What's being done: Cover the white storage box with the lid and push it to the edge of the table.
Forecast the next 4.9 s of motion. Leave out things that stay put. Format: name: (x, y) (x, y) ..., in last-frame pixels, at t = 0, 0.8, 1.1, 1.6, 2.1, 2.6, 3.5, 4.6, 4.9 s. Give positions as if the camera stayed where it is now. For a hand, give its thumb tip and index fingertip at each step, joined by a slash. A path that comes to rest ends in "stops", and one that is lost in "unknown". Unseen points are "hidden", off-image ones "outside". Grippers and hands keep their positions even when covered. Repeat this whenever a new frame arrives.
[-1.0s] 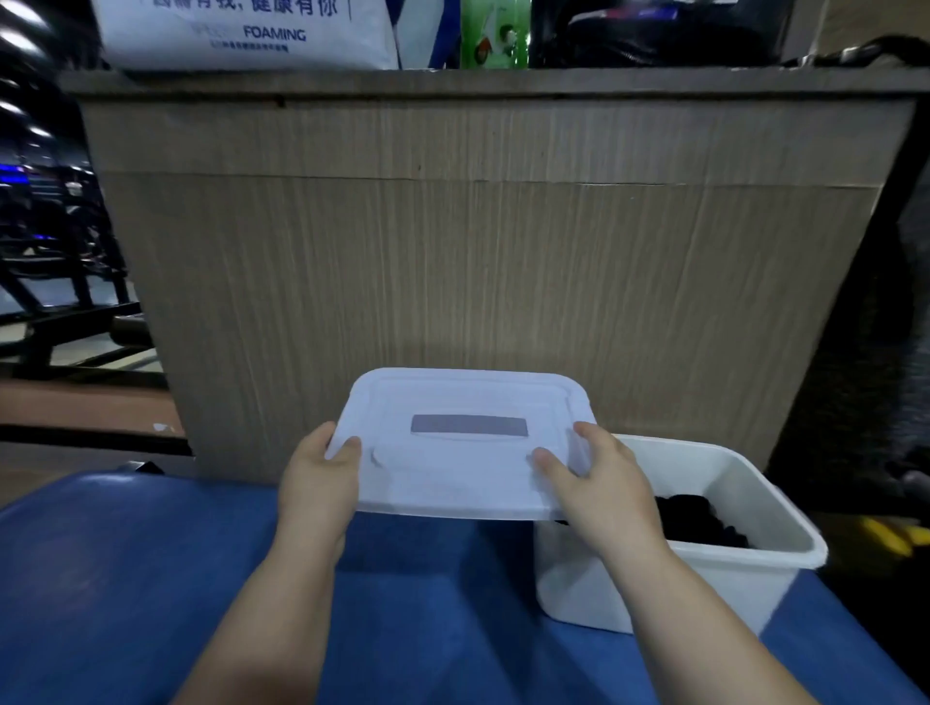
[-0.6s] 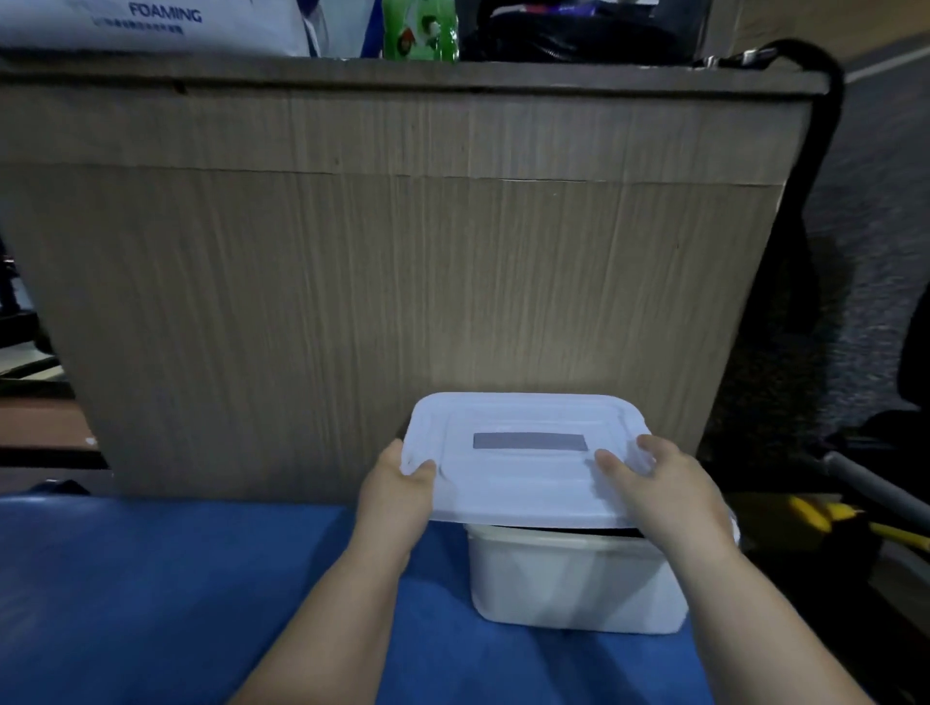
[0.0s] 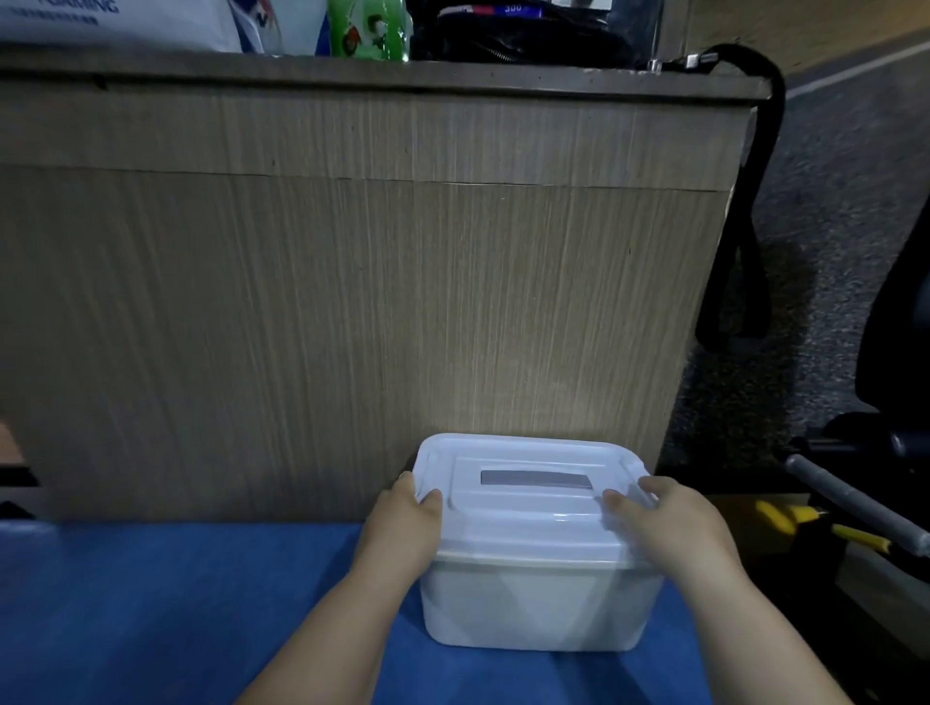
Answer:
white plastic lid with gray handle: (533, 494) (534, 498) (534, 496) (535, 498) (536, 500) (535, 500) (535, 501) (536, 501) (472, 502)
white plastic storage box: (535, 589) (535, 589) (535, 589) (535, 589) (535, 589) (535, 589) (535, 589) (547, 607) (466, 615)
left hand: (428, 486)/(430, 487) (431, 483)/(424, 466) (435, 470)/(429, 447) (434, 484)/(400, 444) (440, 483)/(388, 465) (436, 486)/(426, 472) (438, 480)/(419, 462) (440, 497)/(417, 478) (366, 502)/(357, 484)
right hand: (609, 490)/(636, 499) (605, 489)/(638, 480) (626, 473)/(633, 481) (632, 486)/(631, 473) (635, 489)/(631, 476) (636, 487)/(631, 471) (622, 498)/(639, 506) (629, 499)/(634, 468) (564, 493)/(576, 465)

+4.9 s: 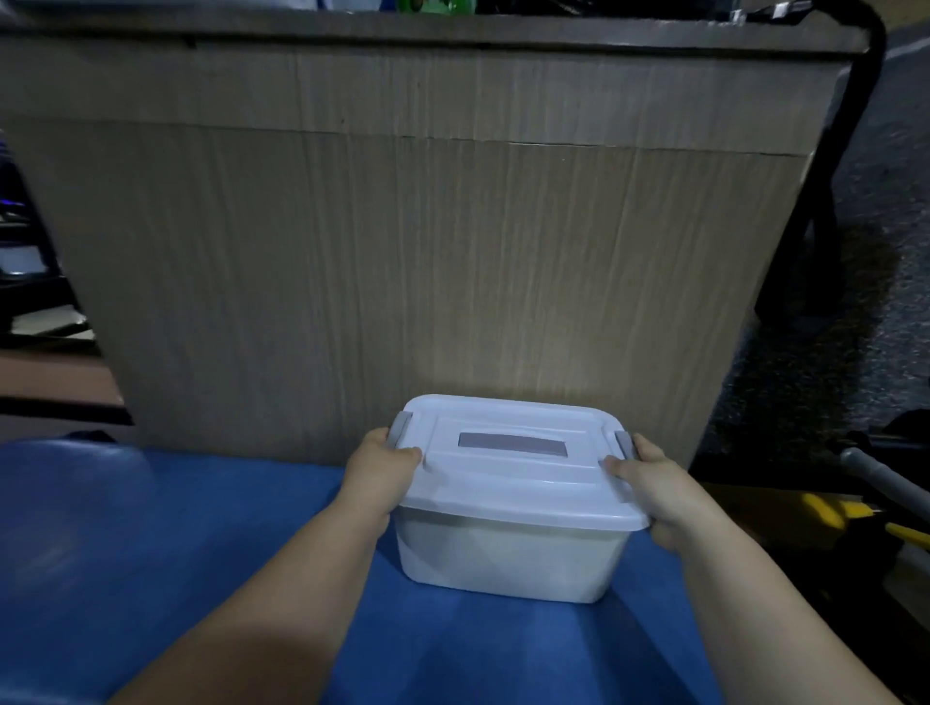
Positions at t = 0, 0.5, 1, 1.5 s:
white plastic lid with gray handle: (511, 458) (335, 442) (313, 435) (313, 438)
white plastic storage box: (507, 547) (324, 528) (302, 520) (305, 523)
left hand: (413, 448)/(405, 432) (226, 435)/(221, 422) (203, 421)/(194, 408) (227, 409)/(218, 388)
right hand: (602, 457)/(615, 433) (415, 433)/(439, 407) (387, 428)/(402, 412) (316, 424)/(321, 392)

